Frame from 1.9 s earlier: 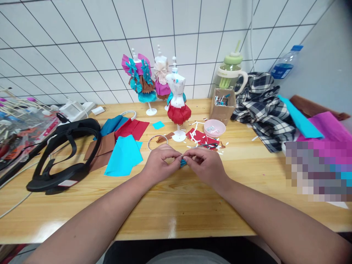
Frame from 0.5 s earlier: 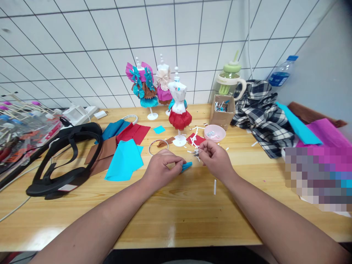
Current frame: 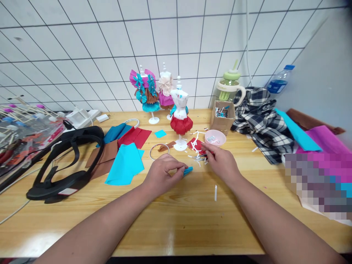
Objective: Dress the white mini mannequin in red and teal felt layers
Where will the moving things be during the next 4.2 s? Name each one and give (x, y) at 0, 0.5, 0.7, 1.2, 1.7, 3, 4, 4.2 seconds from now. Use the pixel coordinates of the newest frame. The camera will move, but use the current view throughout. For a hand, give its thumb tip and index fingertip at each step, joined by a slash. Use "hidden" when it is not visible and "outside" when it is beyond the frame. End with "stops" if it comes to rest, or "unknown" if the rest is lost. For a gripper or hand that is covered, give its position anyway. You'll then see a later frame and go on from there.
teal and brown pleated skirt piece: (188, 171) (187, 171) (186, 171) (185, 170) (187, 169) (182, 165) (182, 167) (185, 163)
left hand: (184, 167)/(188, 169) (183, 167)/(187, 168) (184, 167)/(187, 169) (190, 174)/(188, 158) (181, 167)/(182, 168) (185, 166)/(186, 168) (187, 168)/(186, 171) (187, 167)/(187, 160)
right hand: (209, 152)/(202, 144) (192, 164)/(189, 161) (189, 167)/(186, 164) (195, 161)/(191, 159) (190, 172)/(191, 149) (191, 166)/(189, 166) (189, 167)/(191, 165) (191, 165)/(195, 166)

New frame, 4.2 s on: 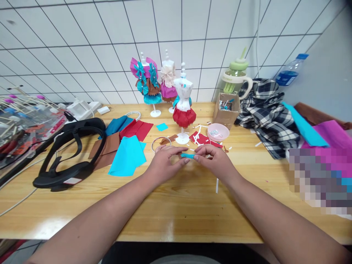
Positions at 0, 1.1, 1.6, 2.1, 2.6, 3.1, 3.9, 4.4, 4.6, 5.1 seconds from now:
teal and brown pleated skirt piece: (187, 156) (189, 155) (189, 160) (192, 161) (191, 162) (190, 160) stops
left hand: (189, 160)/(188, 153) (188, 160)/(188, 158) (185, 154)/(185, 155) (188, 163)/(188, 162) (188, 162)/(186, 160) (186, 159)/(186, 158) (183, 159)/(186, 159) (184, 157)/(187, 158) (183, 157)/(186, 157) (181, 159)/(184, 157)
right hand: (193, 157)/(196, 159) (190, 157)/(190, 157) (194, 163)/(194, 162) (194, 165)/(195, 164) (193, 160)/(190, 159) stops

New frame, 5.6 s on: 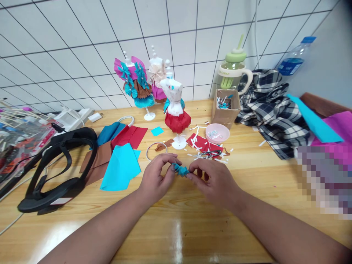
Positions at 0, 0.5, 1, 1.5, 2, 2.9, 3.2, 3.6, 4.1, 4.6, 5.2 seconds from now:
teal and brown pleated skirt piece: (181, 170) (184, 169) (183, 173) (184, 170) (183, 173) (185, 178) (186, 175) (184, 172) (185, 173) (186, 164) (187, 172)
left hand: (173, 166)/(177, 164) (173, 166)/(175, 163) (175, 167)/(176, 167) (174, 168)/(177, 160) (181, 173)/(178, 156) (182, 178)/(181, 159) (182, 176)/(180, 155) (179, 166)/(178, 156) (179, 166)/(176, 154) (176, 164)/(171, 149) (180, 173)/(180, 156)
right hand: (190, 174)/(190, 175) (194, 171)/(195, 171) (193, 172)/(190, 168) (195, 172)/(193, 171) (195, 174)/(192, 173) (193, 174)/(187, 160) (194, 170)/(189, 157) (194, 166)/(189, 155) (194, 170)/(189, 157) (201, 168)/(193, 153) (190, 176)/(187, 167)

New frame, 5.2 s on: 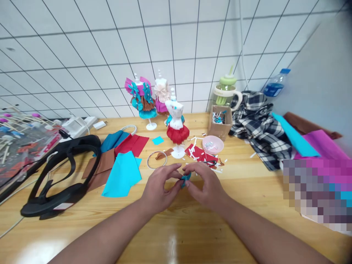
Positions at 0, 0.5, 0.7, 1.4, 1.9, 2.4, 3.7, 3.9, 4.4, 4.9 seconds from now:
teal and brown pleated skirt piece: (185, 179) (185, 174) (188, 161) (202, 134) (202, 136) (198, 138) (199, 141) (187, 133) (188, 137) (189, 138)
white mini mannequin with red skirt: (177, 125) (177, 125) (177, 125) (192, 132) (191, 134) (189, 134) (192, 139) (183, 134) (182, 137) (182, 138)
left hand: (179, 180)/(180, 165) (171, 167)/(168, 156) (171, 155)/(168, 143) (186, 155)/(189, 164) (186, 157)/(188, 167) (185, 156)/(186, 168) (184, 159)/(185, 168) (182, 158)/(182, 170) stops
right hand: (188, 183)/(185, 175) (189, 174)/(186, 171) (188, 164)/(185, 160) (201, 127)/(202, 128) (200, 126)/(201, 131) (199, 127)/(199, 130) (197, 130)/(202, 132) (203, 124)/(197, 124) (199, 126)/(198, 131) (200, 129)/(199, 132)

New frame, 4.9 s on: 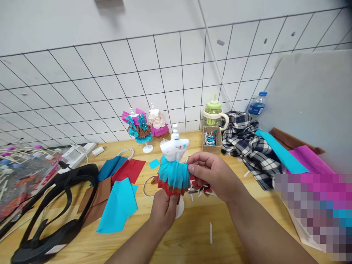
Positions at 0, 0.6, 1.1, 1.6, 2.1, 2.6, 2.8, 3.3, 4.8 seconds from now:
teal and brown pleated skirt piece: (178, 176) (175, 176) (178, 176) (187, 191) (188, 167) (188, 171) (190, 167) (188, 172) (174, 172)
left hand: (177, 190)/(179, 201) (176, 190)/(180, 200) (178, 188)/(181, 204) (179, 190)/(183, 195) (174, 184)/(176, 192) (173, 184)/(176, 193) (173, 184)/(176, 192) (175, 187)/(179, 188) (176, 187)/(180, 193)
right hand: (187, 168)/(187, 167) (186, 171)/(186, 169) (189, 167)/(190, 169) (189, 176)/(191, 178) (191, 161)/(193, 157) (185, 163)/(184, 160) (187, 167)/(188, 158) (187, 169)/(192, 165) (189, 160)/(186, 157)

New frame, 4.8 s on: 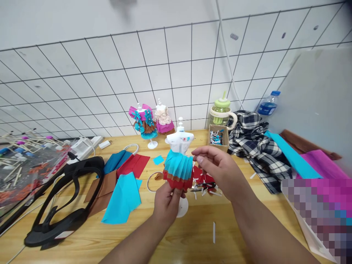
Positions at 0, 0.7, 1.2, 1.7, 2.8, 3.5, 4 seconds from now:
teal and brown pleated skirt piece: (181, 169) (183, 171) (183, 175) (184, 176) (188, 178) (183, 176) (178, 161)
white mini mannequin with red skirt: (179, 163) (180, 166) (178, 171) (178, 172) hidden (177, 173) (179, 160)
right hand: (196, 157)/(193, 155) (193, 166)/(194, 167) (192, 169)/(193, 170) (194, 171)/(192, 169) (193, 168)/(200, 159) (191, 168)/(191, 166) (200, 153)/(197, 149)

